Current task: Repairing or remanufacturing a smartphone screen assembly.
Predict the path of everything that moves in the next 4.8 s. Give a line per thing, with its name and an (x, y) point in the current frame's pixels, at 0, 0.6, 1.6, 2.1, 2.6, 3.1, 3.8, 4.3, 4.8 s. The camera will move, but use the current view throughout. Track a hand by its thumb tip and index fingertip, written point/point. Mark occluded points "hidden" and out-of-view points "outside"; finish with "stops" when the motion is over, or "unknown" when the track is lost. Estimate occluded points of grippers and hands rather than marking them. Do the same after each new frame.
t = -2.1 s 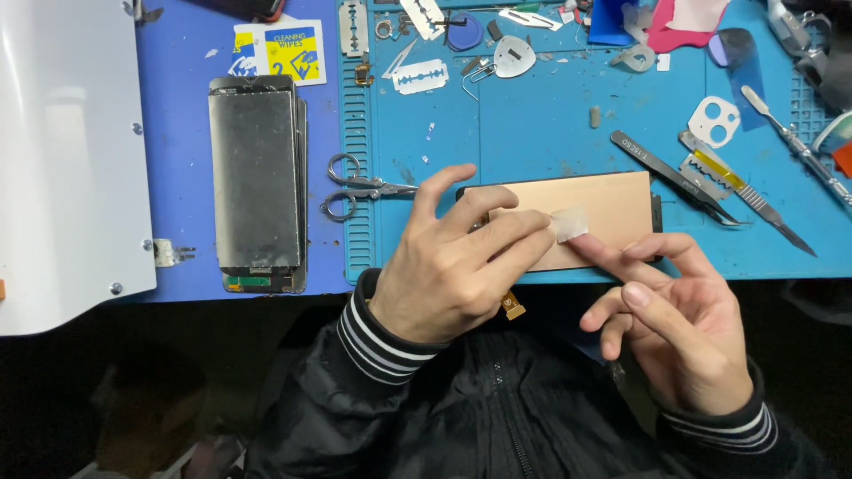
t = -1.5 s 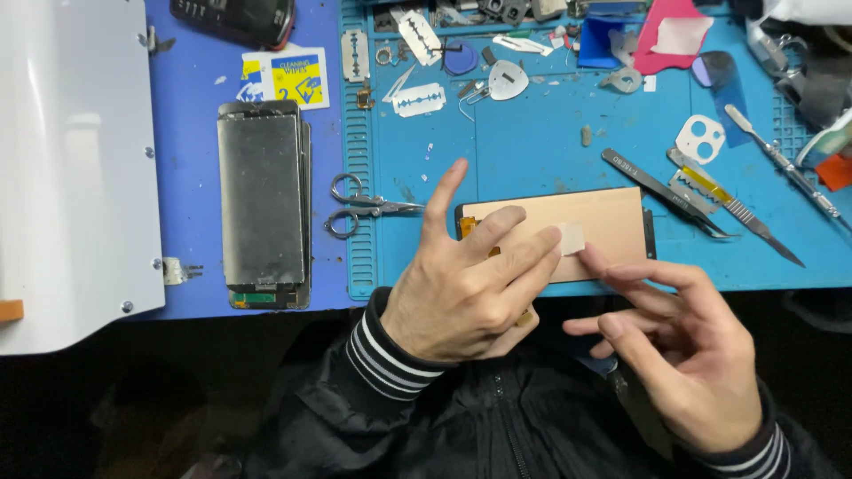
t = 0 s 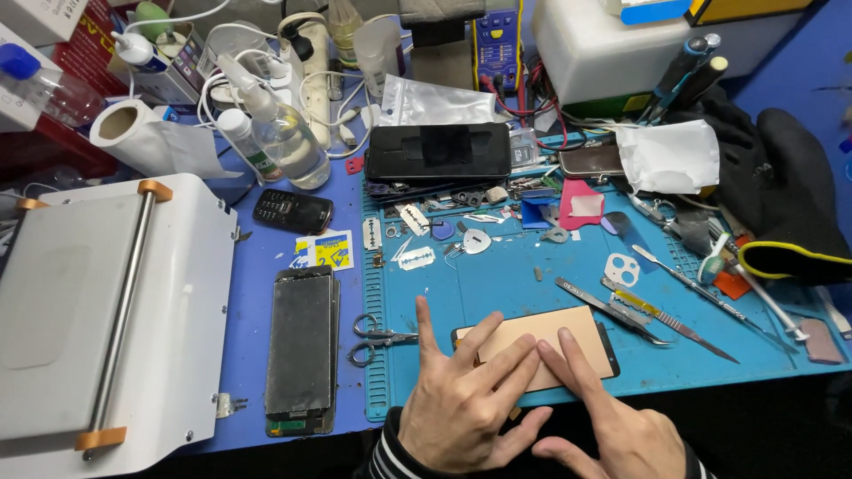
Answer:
copper-backed phone screen with orange flex cable: (535, 351) (535, 351) (530, 363) (523, 370) (525, 334) (498, 369) (511, 374) (503, 375) (510, 370)
razor blade with yellow taped edge: (631, 307) (631, 307) (631, 307) (631, 307) (631, 307) (631, 307) (631, 307) (604, 318) (622, 317)
left hand: (553, 414)/(541, 352) (491, 359)/(477, 322) (514, 402)/(454, 319) (501, 386)/(465, 325) (511, 347)/(477, 269) (496, 332)/(475, 278) (515, 343)/(519, 310) (511, 346)/(499, 298) (515, 349)/(492, 302)
right hand: (535, 446)/(563, 340) (594, 362)/(590, 329) (579, 337)/(579, 299) (539, 355)/(529, 340) (573, 325)/(564, 316) (547, 373)/(524, 356) (632, 314)/(632, 302) (627, 330)/(629, 309) (636, 322)/(629, 315)

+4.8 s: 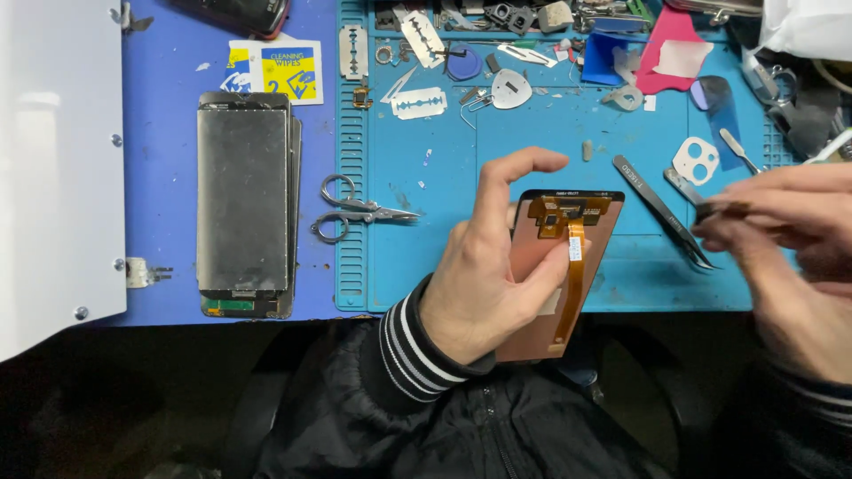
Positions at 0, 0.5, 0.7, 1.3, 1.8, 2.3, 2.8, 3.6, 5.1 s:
razor blade with yellow taped edge: (719, 210) (592, 215) (591, 216) (582, 218) (590, 222) (602, 218) (617, 215) (590, 218) (597, 233)
left hand: (567, 245)/(554, 169) (566, 239)/(551, 179) (570, 239)/(544, 179) (557, 240)/(555, 157) (572, 237)/(559, 182) (548, 247)/(549, 191) (583, 248)/(568, 171) (584, 254)/(577, 180) (572, 252)/(569, 168)
right hand: (714, 212)/(708, 201) (604, 219)/(623, 200) (600, 218)/(624, 202) (594, 211)/(609, 202) (602, 215)/(619, 203) (617, 202)/(636, 192) (620, 215)/(645, 211) (601, 218)/(616, 204) (599, 224)/(623, 224)

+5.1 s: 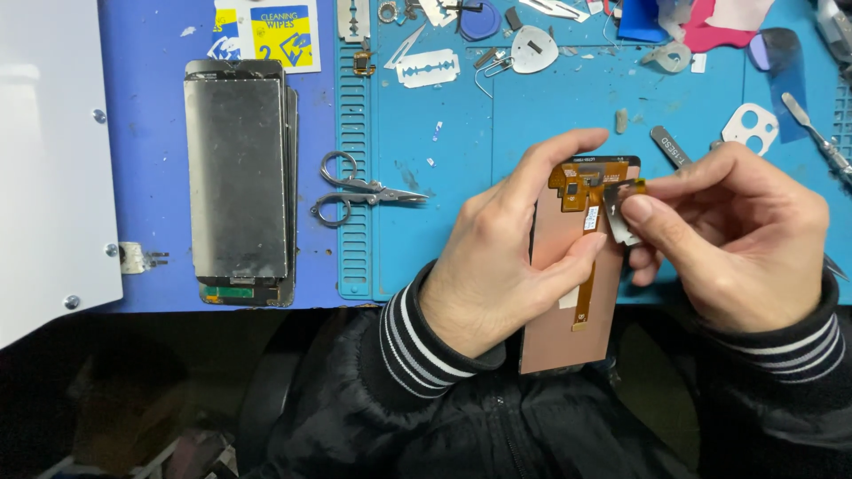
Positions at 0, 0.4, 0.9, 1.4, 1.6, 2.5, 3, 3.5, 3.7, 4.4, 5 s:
copper-backed phone screen with orange flex cable: (578, 263) (577, 267) (575, 268) (575, 268) (576, 269) (565, 274) (570, 269) (569, 269) (568, 270) (564, 270) (572, 226)
razor blade with yellow taped edge: (624, 212) (618, 214) (623, 212) (618, 216) (618, 215) (614, 221) (622, 216) (616, 218) (614, 217) (611, 218) (638, 288)
left hand: (594, 237)/(602, 138) (602, 244)/(601, 139) (599, 246)/(601, 141) (598, 242)/(602, 137) (601, 242)/(603, 138) (600, 253)/(614, 151) (601, 247)/(609, 141) (602, 247)/(610, 142) (602, 250)/(610, 139) (605, 254)/(610, 139) (558, 167)/(510, 135)
right hand: (628, 201)/(656, 203) (619, 204)/(644, 209) (625, 199)/(653, 205) (621, 203)/(644, 205) (621, 204)/(644, 206) (621, 197)/(623, 201) (629, 194)/(636, 195) (620, 199)/(630, 197) (619, 201)/(626, 197) (619, 196)/(624, 197) (640, 270)/(643, 283)

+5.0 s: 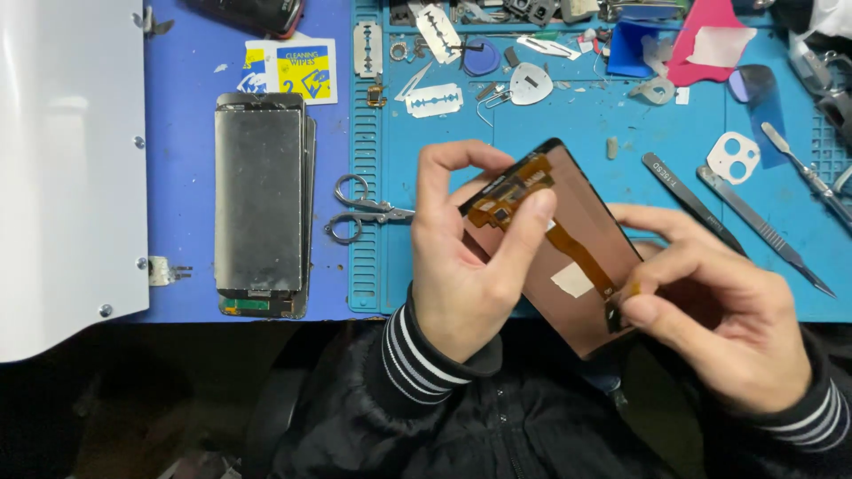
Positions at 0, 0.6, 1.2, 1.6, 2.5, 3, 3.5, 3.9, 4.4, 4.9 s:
copper-backed phone screen with orange flex cable: (562, 250) (672, 269) (580, 181) (582, 214) (584, 209) (589, 203) (602, 169) (628, 190) (692, 146) (646, 165)
razor blade with yellow taped edge: (622, 306) (688, 229) (630, 238) (596, 263) (586, 262) (655, 267) (704, 242) stops
left hand: (545, 197)/(502, 171) (631, 281)/(634, 205) (559, 214)/(555, 175) (579, 236)/(565, 216) (572, 224)/(547, 224) (570, 220)/(558, 214) (582, 200)/(570, 141) (611, 224)/(558, 145) (636, 264)/(643, 223) (623, 297)/(614, 233)
right hand: (629, 292)/(633, 305) (698, 230)/(712, 224) (637, 232)/(650, 223) (611, 251)/(622, 237) (608, 244)/(594, 236) (672, 250)/(680, 240) (851, 187)/outside (660, 226)/(704, 121) (710, 184)/(770, 99) (772, 212)/(767, 127)

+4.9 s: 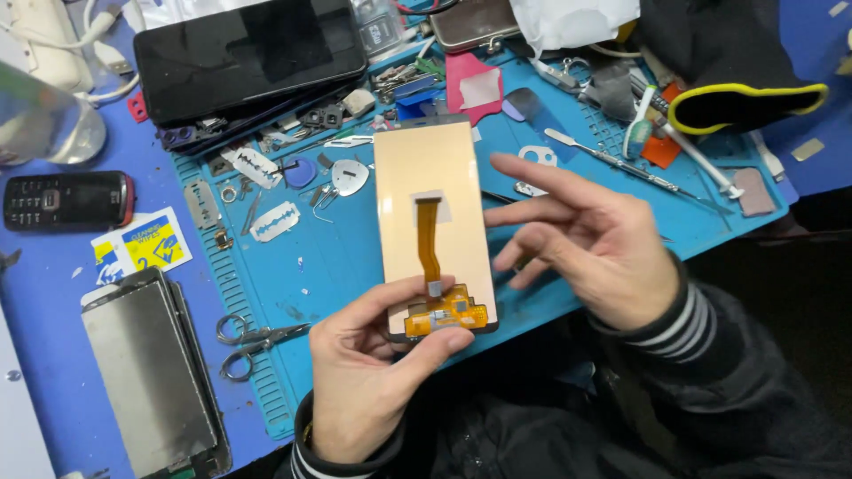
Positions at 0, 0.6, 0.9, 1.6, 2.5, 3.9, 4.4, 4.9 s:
copper-backed phone screen with orange flex cable: (434, 228) (424, 249) (415, 263) (405, 267) (405, 278) stops
steel scalpel: hidden (629, 228) (585, 211) (634, 241) (451, 269) (446, 275) (452, 271) (452, 271)
left hand: (468, 338)/(442, 287) (459, 340)/(446, 305) (434, 319)/(436, 317) (422, 319)/(429, 315) (423, 334)/(430, 319) stops
right hand: (524, 228)/(504, 164) (607, 220)/(600, 204) (630, 223)/(613, 203) (603, 251)/(613, 228) (497, 253)/(505, 234) (492, 267)/(500, 250) (503, 256)/(508, 238) (503, 257)/(510, 239)

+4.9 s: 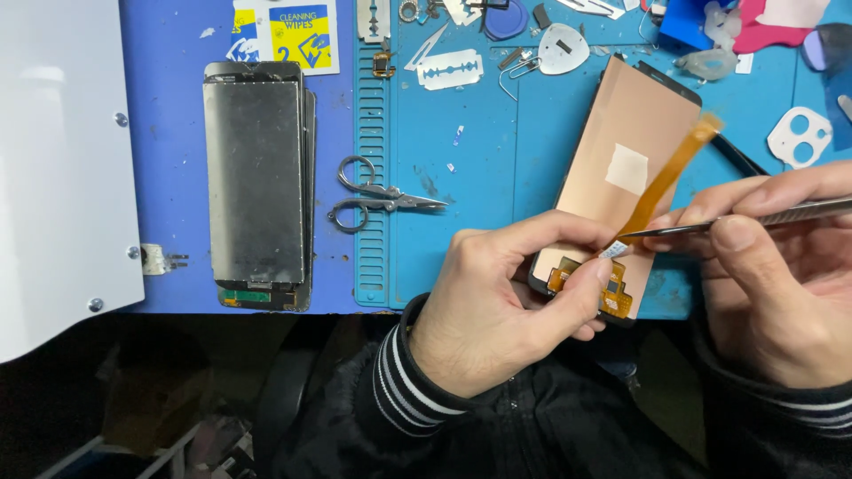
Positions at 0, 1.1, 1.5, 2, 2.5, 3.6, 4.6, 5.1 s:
copper-backed phone screen with orange flex cable: (616, 189) (617, 192) (618, 195) (619, 194) (621, 195) (639, 196) (644, 203) (639, 208)
razor blade with yellow taped edge: (765, 242) (765, 242) (765, 242) (765, 242) (765, 242) (765, 242) (746, 249) (757, 260)
steel scalpel: (752, 222) (749, 229) (751, 237) (759, 227) (757, 234) hidden outside outside
left hand: (609, 271)/(613, 252) (610, 277)/(615, 256) (613, 278)/(617, 263) (611, 277)/(616, 256) (613, 277)/(618, 259) (621, 271)/(636, 238) (631, 279)/(638, 253) (624, 279)/(628, 257)
right hand: (732, 223)/(757, 205) (712, 230)/(745, 215) (708, 239)/(743, 225) (728, 227)/(753, 216) (717, 235)/(754, 221) unknown

